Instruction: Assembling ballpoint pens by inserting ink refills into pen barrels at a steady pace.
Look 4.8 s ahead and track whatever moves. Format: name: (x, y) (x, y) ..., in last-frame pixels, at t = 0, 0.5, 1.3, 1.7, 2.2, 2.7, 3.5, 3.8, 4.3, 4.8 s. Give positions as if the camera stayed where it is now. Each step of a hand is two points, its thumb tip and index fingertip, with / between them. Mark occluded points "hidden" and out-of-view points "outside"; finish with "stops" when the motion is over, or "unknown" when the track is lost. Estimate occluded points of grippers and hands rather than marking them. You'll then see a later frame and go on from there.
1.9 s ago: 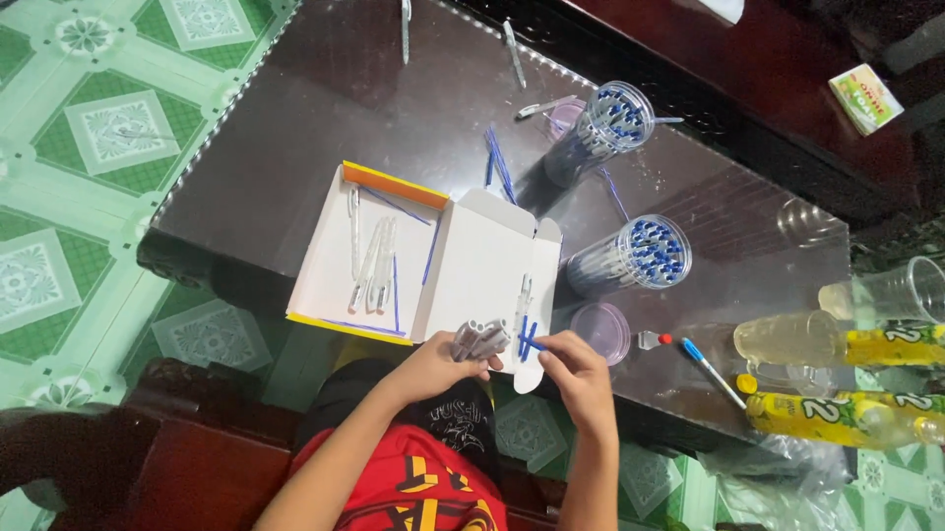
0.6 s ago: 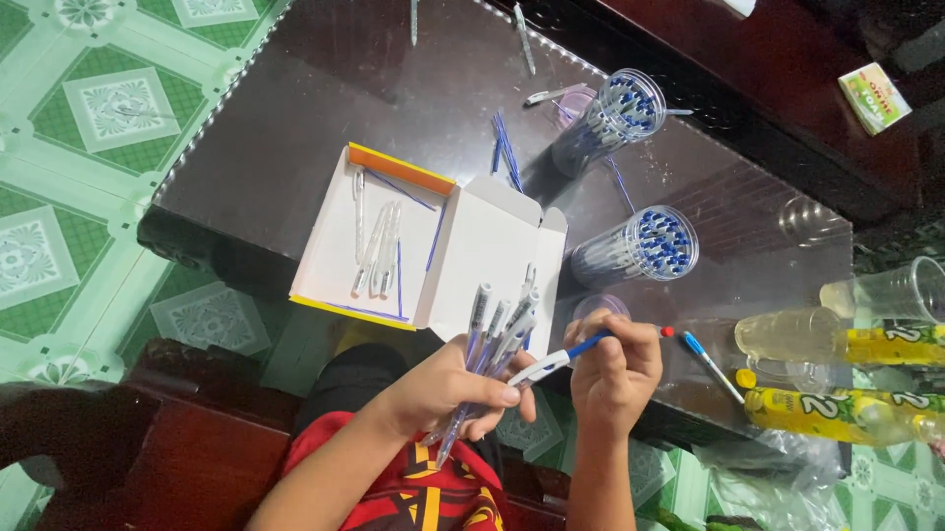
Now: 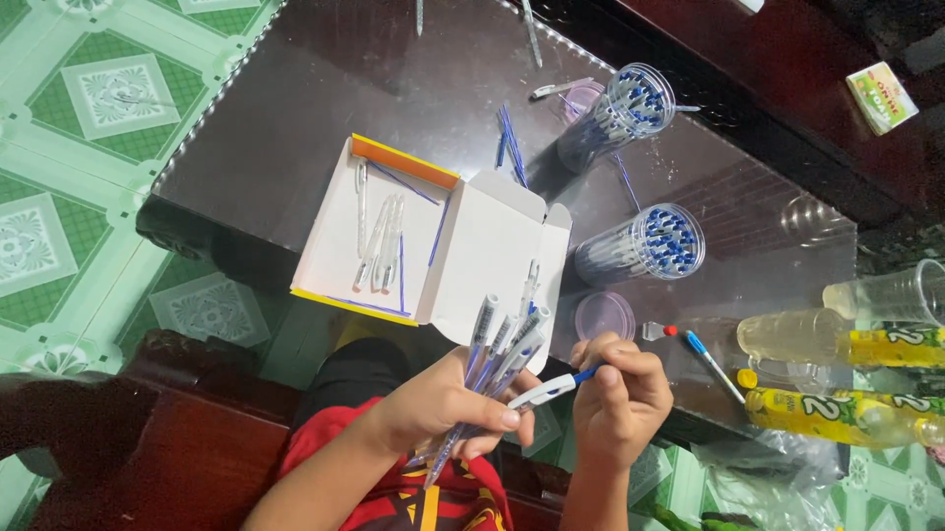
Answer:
bunch of white and clear pen barrels: (495, 363) (499, 376) (497, 386) (496, 381) (508, 379) (511, 385) (524, 379) (513, 381) (506, 355) (510, 367)
white and clear pen: (532, 397) (538, 414) (535, 425) (531, 415) (542, 416) (539, 423) (548, 418) (532, 424) (534, 395) (536, 410)
blue pen insert: (589, 373) (606, 392) (593, 411) (583, 401) (604, 400) (596, 411) (607, 407) (601, 400) (589, 388) (584, 405)
left hand: (520, 417)/(537, 400) (522, 436)/(538, 433) (518, 448)/(539, 431) (514, 439)/(532, 424) (526, 440)/(547, 420) (523, 444)/(538, 422) (531, 438)/(548, 416) (516, 446)/(534, 430) (517, 418)/(535, 401) (518, 429)/(537, 411)
right hand: (606, 372)/(606, 362) (628, 396)/(633, 383) (612, 405)/(611, 409) (595, 380)/(602, 410) (631, 386)/(624, 409) (616, 395)/(610, 423) (633, 396)/(623, 427) (584, 424)/(595, 435) (607, 396)/(600, 372) (590, 401)/(584, 411)

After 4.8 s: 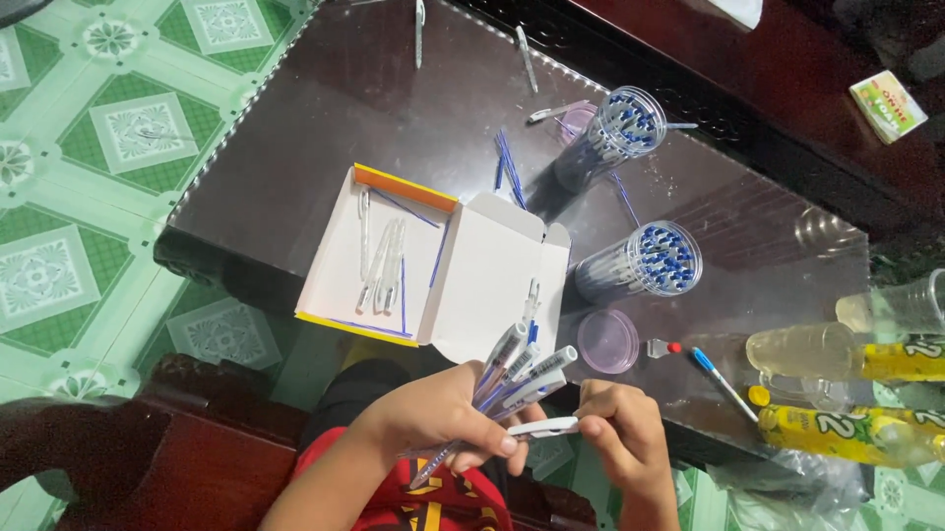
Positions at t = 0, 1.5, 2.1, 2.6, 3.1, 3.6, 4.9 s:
bunch of white and clear pen barrels: (506, 386) (507, 386) (470, 353) (462, 339) (455, 332) (469, 323) (485, 338)
white and clear pen: (533, 429) (536, 427) (825, 286) (663, 263) hidden hidden hidden
blue pen insert: hidden hidden (532, 347) (532, 347) (532, 347) (533, 343) (556, 340)
left hand: (514, 448)/(535, 431) (518, 446)/(538, 435) (497, 375)/(509, 381) (489, 364)/(505, 346) (482, 358)/(501, 330) (486, 347)/(500, 350) (500, 369)/(504, 380)
right hand: (585, 419)/(582, 430) (590, 423)/(574, 412) (924, 298)/(901, 313) (668, 261)/(677, 262) (645, 293)/(668, 283) (530, 339)/(539, 334) (555, 342)/(555, 338)

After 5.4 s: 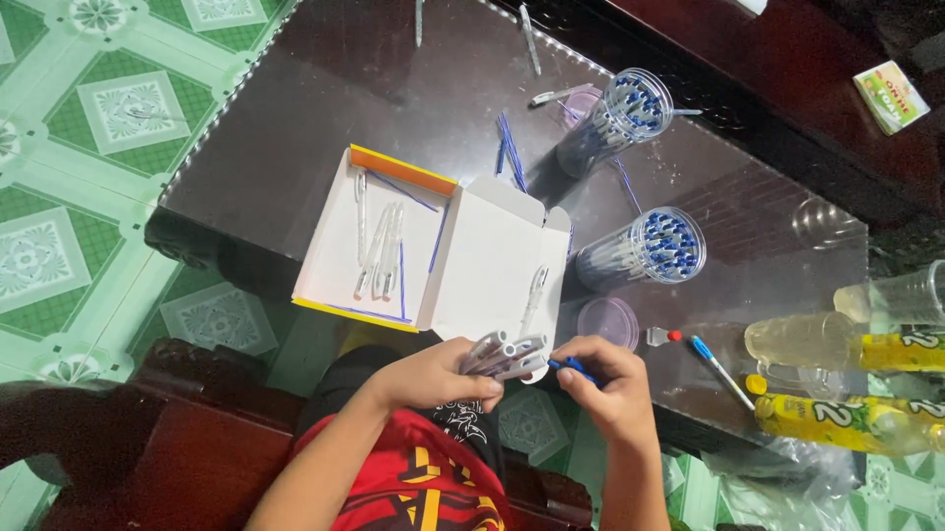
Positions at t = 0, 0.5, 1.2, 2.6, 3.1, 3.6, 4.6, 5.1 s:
bunch of white and clear pen barrels: (499, 355) (497, 355) (497, 352) (520, 396) (519, 400) (521, 392) (523, 406) (526, 423)
blue pen insert: (561, 364) (545, 365) (522, 366) (532, 385) (524, 393) (523, 398) (522, 406) (529, 421)
blue pen insert: (582, 369) (567, 362) (557, 357) (561, 380) (537, 400) (528, 414) (580, 410) (572, 434)
left hand: (501, 390)/(489, 409) (498, 393)/(522, 397) (498, 388)/(515, 398) (514, 418)/(519, 433) (512, 427)/(516, 444) (510, 421)/(504, 437) (508, 433)/(508, 453) (495, 449)/(501, 462)
right hand: (560, 372)/(559, 363) (568, 367)/(552, 360) (574, 360)/(558, 357) (578, 384)/(592, 400) (569, 404)/(584, 406) (529, 413)/(580, 405) (602, 410)/(589, 398) (585, 426)/(582, 413)

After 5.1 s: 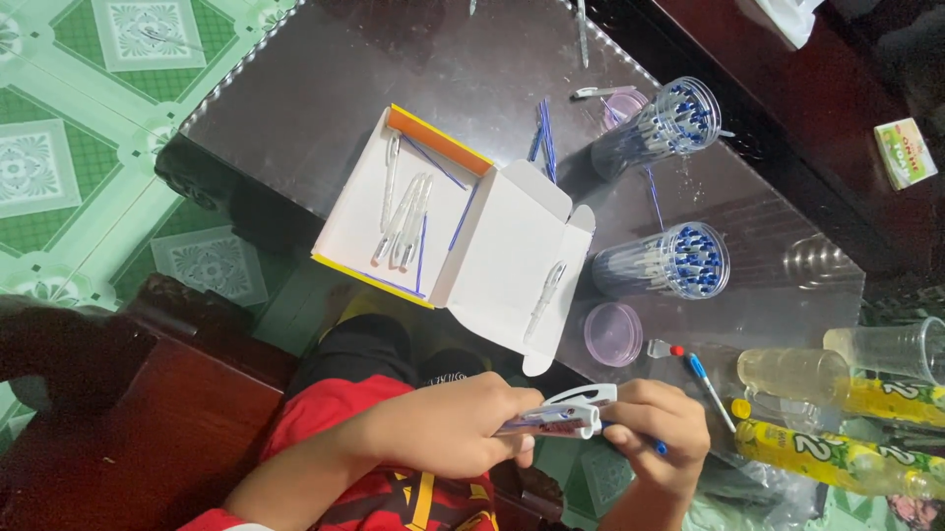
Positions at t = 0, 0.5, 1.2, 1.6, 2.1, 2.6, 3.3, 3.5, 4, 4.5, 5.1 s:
bunch of white and clear pen barrels: (549, 419) (549, 423) (550, 423) (551, 427) (552, 441) (554, 446) (546, 406) (546, 410) (550, 421) (539, 396) (528, 403)
blue pen insert: (608, 423) (608, 426) (608, 429) (609, 438) (612, 453) (615, 459) (611, 447) (610, 444) (607, 435) (603, 414) (591, 437)
blue pen insert: (653, 442) (643, 441) (650, 442) (649, 452) (649, 468) (653, 478) (646, 446) (642, 445) (650, 448) (683, 408) (665, 416)
left hand: (516, 440)/(520, 454) (516, 446)/(520, 454) (523, 442)/(517, 455) (525, 449)/(522, 460) (523, 462)/(518, 471) (530, 467)/(520, 477) (528, 442)/(528, 453) (525, 442)/(529, 450) (521, 444)/(521, 456) (526, 430)/(540, 433) (514, 429)/(522, 448)
right hand: (610, 430)/(603, 416) (611, 432)/(601, 435) (619, 433)/(608, 433) (615, 445)/(606, 439) (616, 461)/(603, 450) (618, 469)/(607, 450) (608, 430)/(603, 417) (603, 433)/(598, 415) (605, 441)/(602, 423) (676, 404)/(650, 401) (686, 413)/(645, 420)

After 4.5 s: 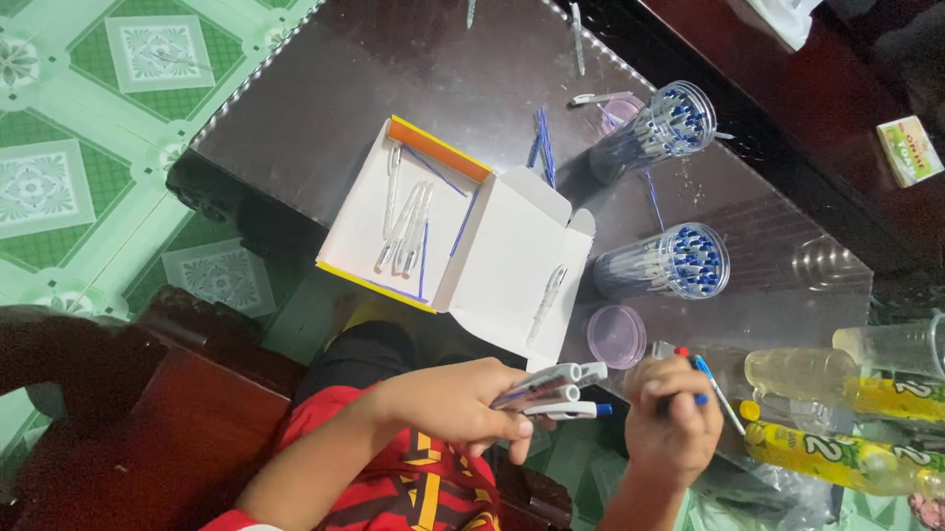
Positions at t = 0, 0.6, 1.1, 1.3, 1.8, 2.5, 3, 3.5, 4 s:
bunch of white and clear pen barrels: (540, 394) (530, 401) (533, 402) (533, 398) (537, 404) (548, 417) (545, 409) (545, 416) (544, 417)
blue pen insert: (604, 410) (593, 434) (589, 432) (589, 426) (614, 428) (653, 431) (660, 418) (650, 425) (639, 426)
blue pen insert: (684, 403) (664, 409) (608, 406) (606, 402) (636, 406) (623, 406) (613, 394) (614, 402) (610, 405)
left hand: (528, 427)/(542, 431) (517, 427)/(525, 445) (518, 428)/(531, 435) (517, 423)/(516, 435) (500, 407)/(535, 396) (525, 394)/(566, 372) (515, 392)/(555, 366) (517, 400)/(554, 373) (519, 405)/(554, 374)
right hand: (677, 399)/(652, 397) (685, 405)/(645, 414) (612, 414)/(613, 403) (604, 408)/(616, 401) (631, 416)/(626, 371) (681, 452)/(681, 434) (691, 427)/(694, 410) (663, 430)/(663, 426) (635, 438)/(622, 417)

